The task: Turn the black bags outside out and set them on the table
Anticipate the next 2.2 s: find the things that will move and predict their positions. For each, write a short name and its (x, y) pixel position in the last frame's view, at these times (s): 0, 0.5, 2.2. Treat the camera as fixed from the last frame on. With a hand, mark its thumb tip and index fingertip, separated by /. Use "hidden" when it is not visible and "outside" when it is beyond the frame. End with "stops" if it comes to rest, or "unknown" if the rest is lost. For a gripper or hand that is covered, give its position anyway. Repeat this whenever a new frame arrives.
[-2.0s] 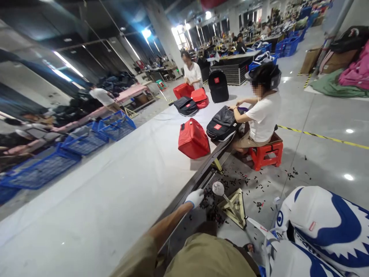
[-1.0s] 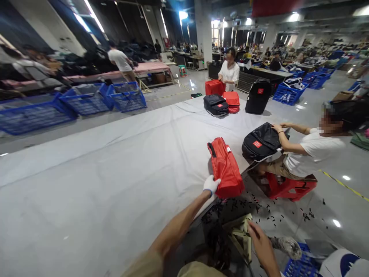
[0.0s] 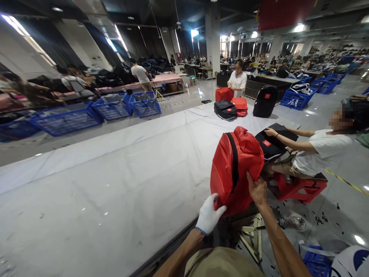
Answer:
red inside-out bag with black zipper: (236, 171) (226, 170) (239, 208)
left hand: (223, 207)/(218, 196) (215, 171)/(216, 168) (239, 236)/(240, 231)
right hand: (246, 173)/(247, 180) (229, 160)/(238, 151) (256, 208)/(261, 200)

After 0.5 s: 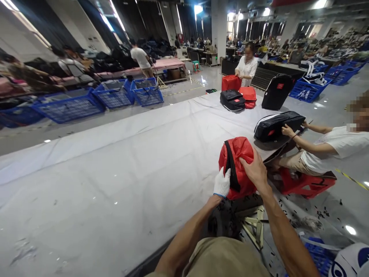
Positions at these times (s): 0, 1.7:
red inside-out bag with black zipper: (238, 167) (251, 207)
left hand: (226, 167)/(227, 164) (249, 232)/(250, 227)
right hand: (243, 158)/(253, 148) (272, 210)/(277, 201)

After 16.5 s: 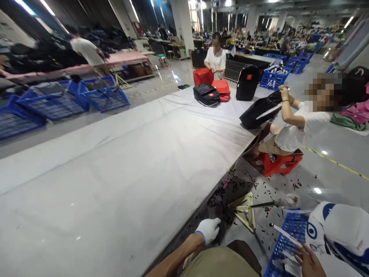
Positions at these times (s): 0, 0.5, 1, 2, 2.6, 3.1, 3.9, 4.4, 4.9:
black bag with white zipper and red label: (206, 95) (206, 95) (206, 95) (206, 95) (204, 93) (201, 104) (216, 135) (232, 159) (239, 164)
left hand: (217, 229)/(220, 224) (212, 222)/(215, 218) (215, 186)/(217, 185) (209, 134)/(207, 133) (208, 139)/(207, 136) (208, 134)/(207, 132) (218, 176)/(219, 172) (232, 178)/(227, 163) (245, 194)/(239, 175)
right hand: (300, 237)/(299, 234) (298, 197)/(298, 194) (253, 156)/(252, 159) (222, 118)/(221, 119) (209, 101)/(208, 100) (204, 114)/(201, 114) (219, 152)/(215, 150) (255, 166)/(258, 166) (264, 178)/(262, 175)

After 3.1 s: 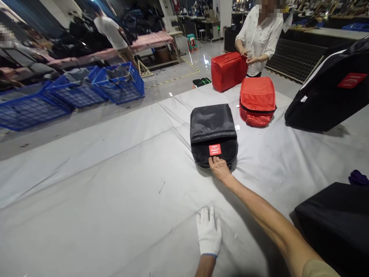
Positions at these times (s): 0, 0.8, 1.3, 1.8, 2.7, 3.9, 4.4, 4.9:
black bag with white zipper and red label: (213, 136) outside hidden hidden hidden hidden hidden hidden
left hand: (213, 219)/(212, 208) outside unknown
right hand: (213, 165)/(210, 158) outside unknown

